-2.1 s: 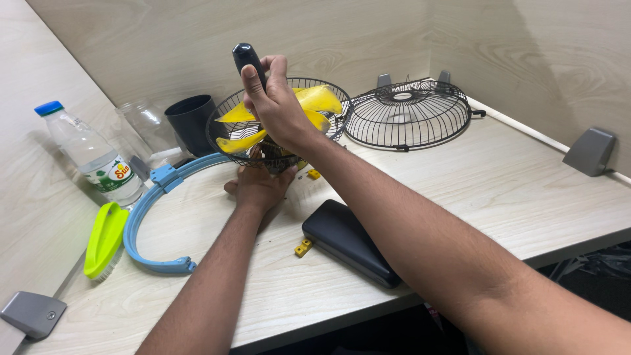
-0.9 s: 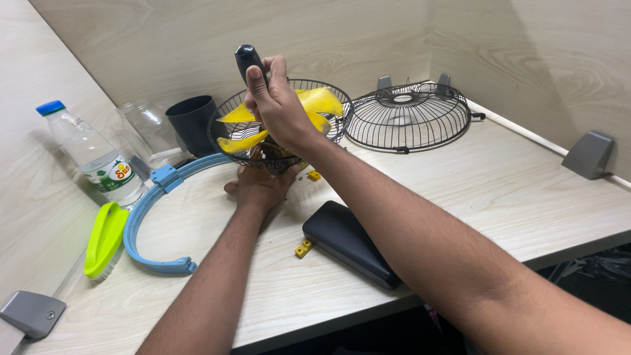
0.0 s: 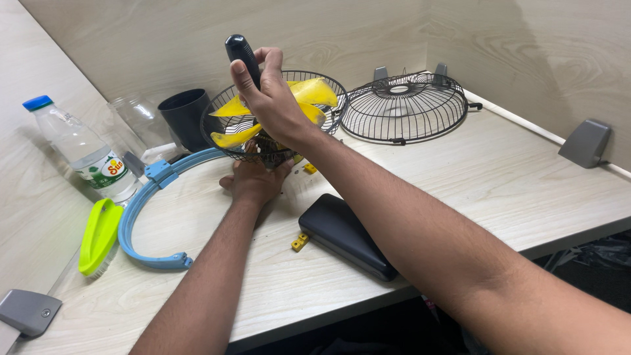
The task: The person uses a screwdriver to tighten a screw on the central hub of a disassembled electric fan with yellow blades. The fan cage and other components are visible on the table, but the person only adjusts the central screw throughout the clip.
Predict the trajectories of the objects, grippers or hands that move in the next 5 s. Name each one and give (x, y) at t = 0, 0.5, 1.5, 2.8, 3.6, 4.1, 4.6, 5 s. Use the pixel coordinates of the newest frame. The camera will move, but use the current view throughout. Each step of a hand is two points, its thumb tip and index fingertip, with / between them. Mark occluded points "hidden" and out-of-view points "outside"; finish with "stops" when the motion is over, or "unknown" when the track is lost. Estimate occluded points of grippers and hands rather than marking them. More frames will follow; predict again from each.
left hand: (293, 164)/(259, 141) (294, 165)/(262, 150) (293, 165)/(263, 152) (296, 166)/(266, 159) (293, 168)/(270, 174) (293, 166)/(264, 159) (292, 166)/(265, 162) (299, 165)/(266, 153)
right hand: (238, 68)/(251, 62) (242, 67)/(250, 63) (244, 63)/(240, 72) (241, 69)/(248, 65) (242, 68)/(249, 64) (238, 68)/(241, 69) stops

